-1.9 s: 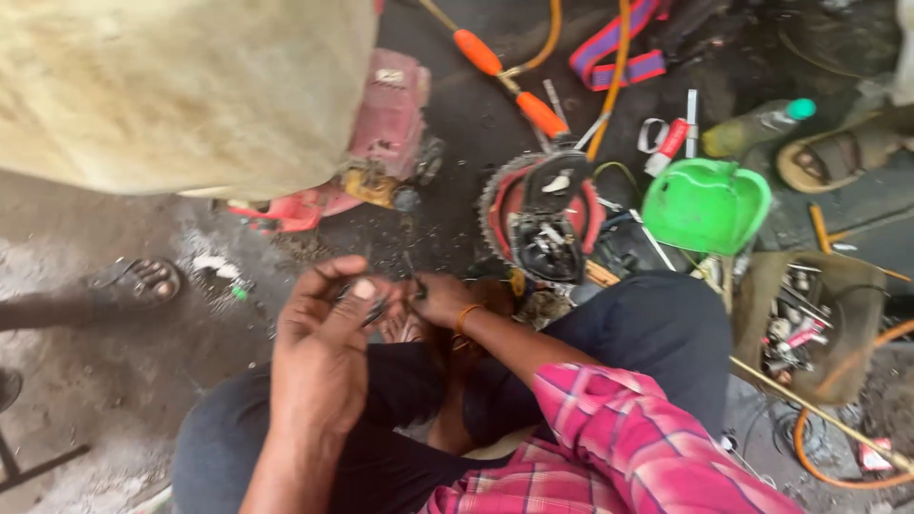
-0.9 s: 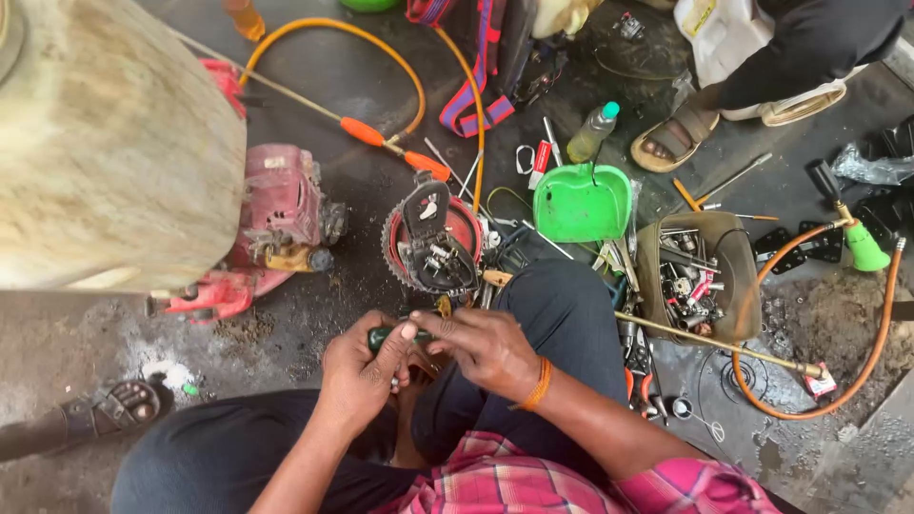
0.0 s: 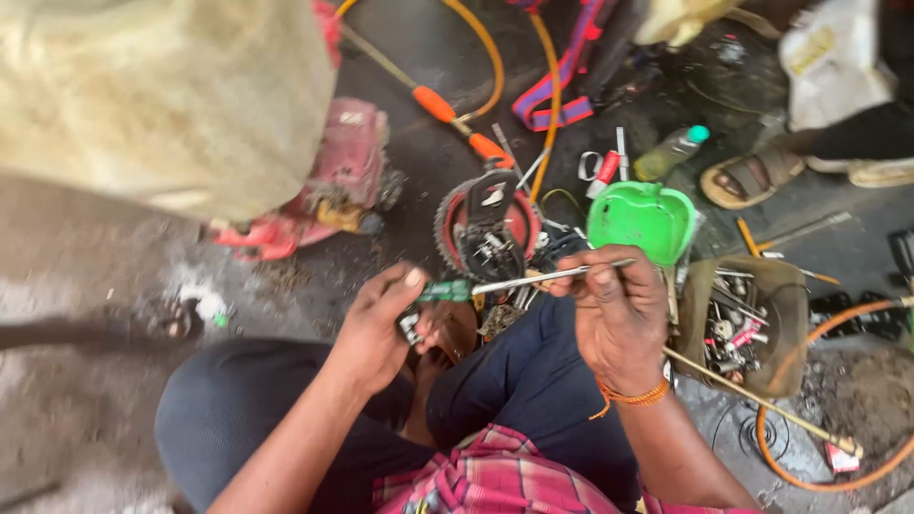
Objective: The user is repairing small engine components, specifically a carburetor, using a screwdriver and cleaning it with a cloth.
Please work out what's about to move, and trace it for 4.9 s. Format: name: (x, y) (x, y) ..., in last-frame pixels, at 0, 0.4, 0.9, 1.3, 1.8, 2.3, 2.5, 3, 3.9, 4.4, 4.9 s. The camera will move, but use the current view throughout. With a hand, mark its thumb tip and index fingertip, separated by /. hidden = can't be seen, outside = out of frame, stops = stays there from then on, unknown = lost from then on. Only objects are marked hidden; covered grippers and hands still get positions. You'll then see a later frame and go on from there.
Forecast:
green-handled screwdriver: (486, 288) (497, 281) (497, 298) (520, 287) (564, 311) (556, 359) (551, 361) (553, 364) (553, 376) (545, 372) (545, 380)
small metal carburetor: (411, 327) (426, 320) (425, 350) (465, 346) (450, 291) (440, 303) (442, 308) (446, 314) (442, 319) stops
left hand: (416, 274)/(424, 291) (429, 286)/(442, 289) (431, 291)/(450, 316) (476, 297)/(485, 313) (468, 309)/(467, 271) (472, 333)/(466, 290) (467, 339)/(466, 301) (463, 345)/(470, 307) (472, 353)/(466, 321) stops
right hand: (603, 273)/(592, 259) (583, 273)/(571, 264) (568, 285)/(558, 281) (533, 281)/(526, 267) (570, 341)/(572, 304) (572, 379)/(568, 353) (574, 367)/(562, 367) (574, 375)/(566, 373) (576, 397)/(568, 369) (580, 391)/(552, 367) (571, 402)/(549, 372)

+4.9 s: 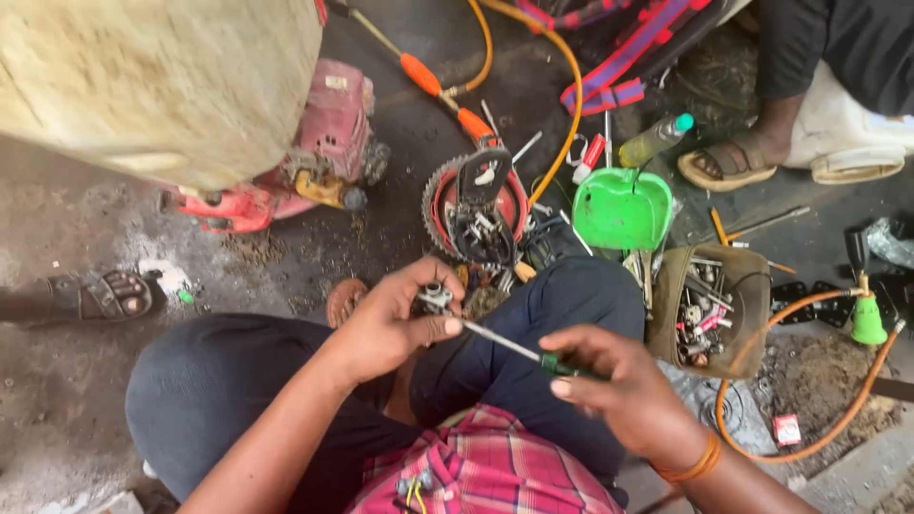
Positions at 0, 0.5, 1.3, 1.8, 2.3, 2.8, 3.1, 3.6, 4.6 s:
green-handled screwdriver: (538, 358) (538, 356) (539, 353) (553, 353) (557, 335) (561, 322) (559, 320) (554, 324) (556, 317)
left hand: (465, 334)/(464, 305) (465, 337)/(464, 308) (466, 338)/(465, 310) (468, 326)/(464, 300) (467, 316)/(461, 289) (467, 318)/(461, 290) (464, 314)/(458, 287) (460, 311)/(455, 284) (443, 274)/(454, 275)
right hand: (564, 381)/(542, 350) (562, 370)/(546, 357) (565, 372)/(548, 355) (606, 364)/(596, 330) (619, 348)/(632, 295) (617, 346)/(623, 284) (608, 344)/(621, 286) (624, 335)/(613, 304) (611, 346)/(621, 284)

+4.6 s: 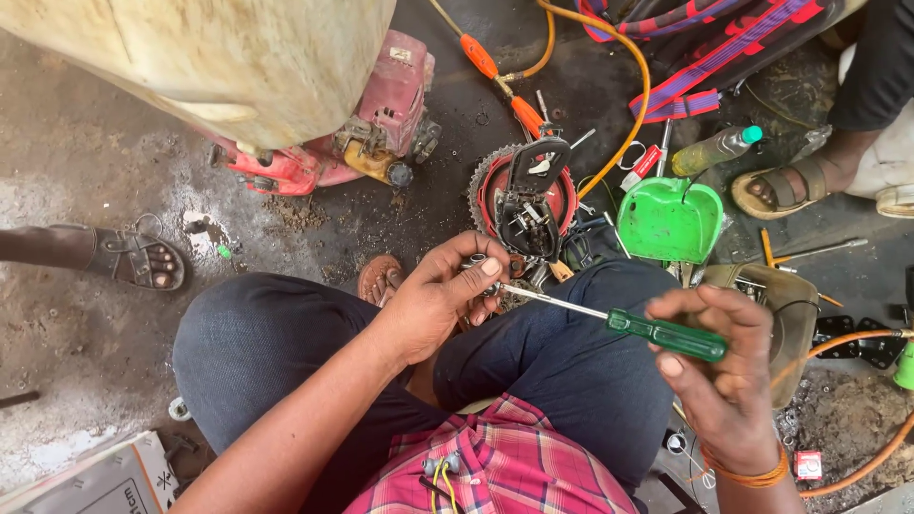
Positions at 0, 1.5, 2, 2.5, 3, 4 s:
left hand: (493, 260)/(502, 262) (502, 281)/(501, 262) (500, 281)/(499, 261) (501, 284)/(500, 263) (501, 285)/(500, 262) (518, 283)/(517, 259)
right hand: (666, 354)/(682, 291) (678, 336)/(661, 290) (670, 337)/(655, 310) (670, 340)/(661, 290) (654, 339)/(669, 289) (699, 344)/(705, 301)

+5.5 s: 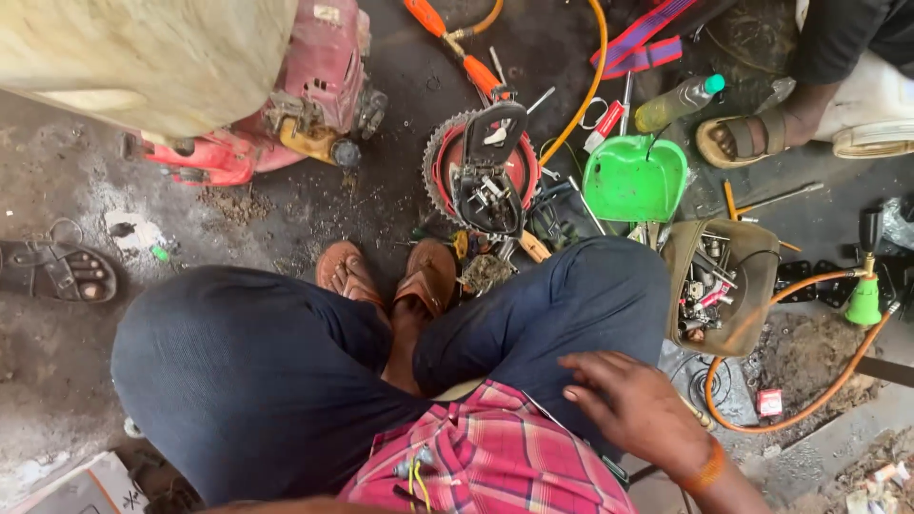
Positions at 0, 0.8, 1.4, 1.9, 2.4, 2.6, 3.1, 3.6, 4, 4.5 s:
small metal carburetor: hidden (500, 323) (490, 318) (483, 316) (472, 342) (464, 317) (455, 293) (446, 291) (453, 291) (477, 331)
thin brass needle: hidden hidden (511, 315) (514, 315) (525, 316) (525, 319) (495, 319) (474, 315) (482, 324) (497, 317)
left hand: (525, 507)/(553, 466) (498, 286)/(512, 299) (492, 277)/(507, 291) (479, 272)/(499, 291) (491, 297)/(505, 321) (503, 328)/(508, 308) (496, 286)/(486, 290) (481, 277)/(482, 286) (489, 284)/(483, 278) (484, 283)/(494, 293)
right hand: (569, 393)/(564, 361) (520, 324)/(528, 312) (514, 318)/(527, 302) (518, 318)/(517, 307) (529, 321)/(537, 307) (529, 323)/(538, 308) (511, 317)/(503, 329) (477, 320)/(488, 325) (482, 336)/(495, 332) (496, 337)/(518, 325)

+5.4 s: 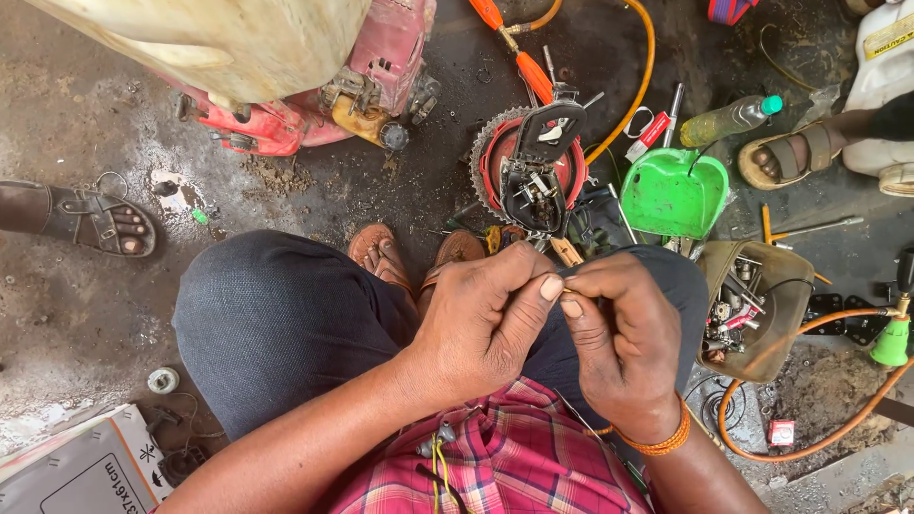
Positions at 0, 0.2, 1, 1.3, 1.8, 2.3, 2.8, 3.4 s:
small metal carburetor: hidden hidden (531, 327) (528, 323) (503, 294) (483, 271) (514, 273) (535, 273)
thin brass needle: (568, 290) (569, 291) (565, 283) (571, 285) (579, 275) (556, 222) hidden hidden
left hand: (554, 283)/(550, 289) (553, 281)/(548, 292) (542, 266)/(540, 289) (544, 270)/(546, 288) (556, 269)/(543, 289) (472, 197)/(495, 249) (501, 210)/(524, 241) (500, 223)/(536, 218)
right hand: (567, 294)/(576, 289) (587, 294)/(580, 296) (573, 289)/(588, 276) (576, 290)/(589, 275) (595, 277)/(598, 274) (563, 222)/(565, 215) (551, 222)/(551, 204) (521, 284)/(547, 236)

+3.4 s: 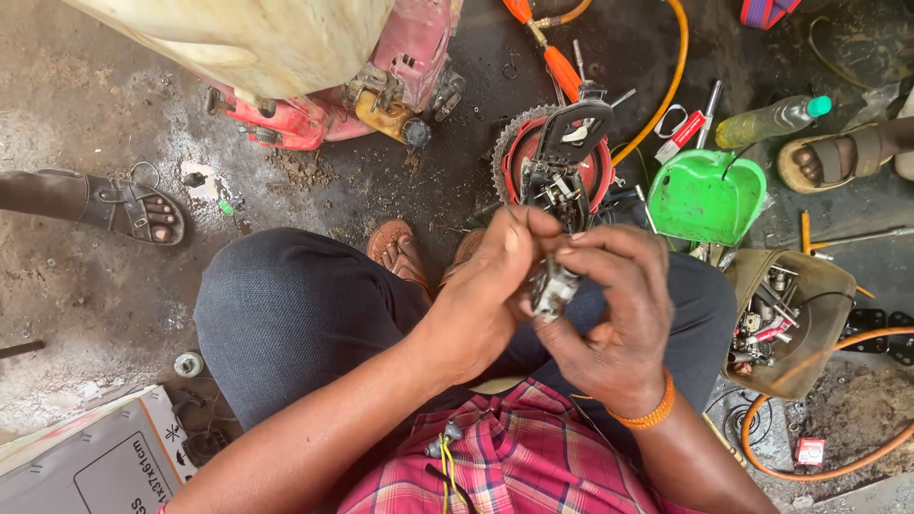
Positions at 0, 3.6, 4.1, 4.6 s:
small metal carburetor: (551, 288) hidden hidden outside

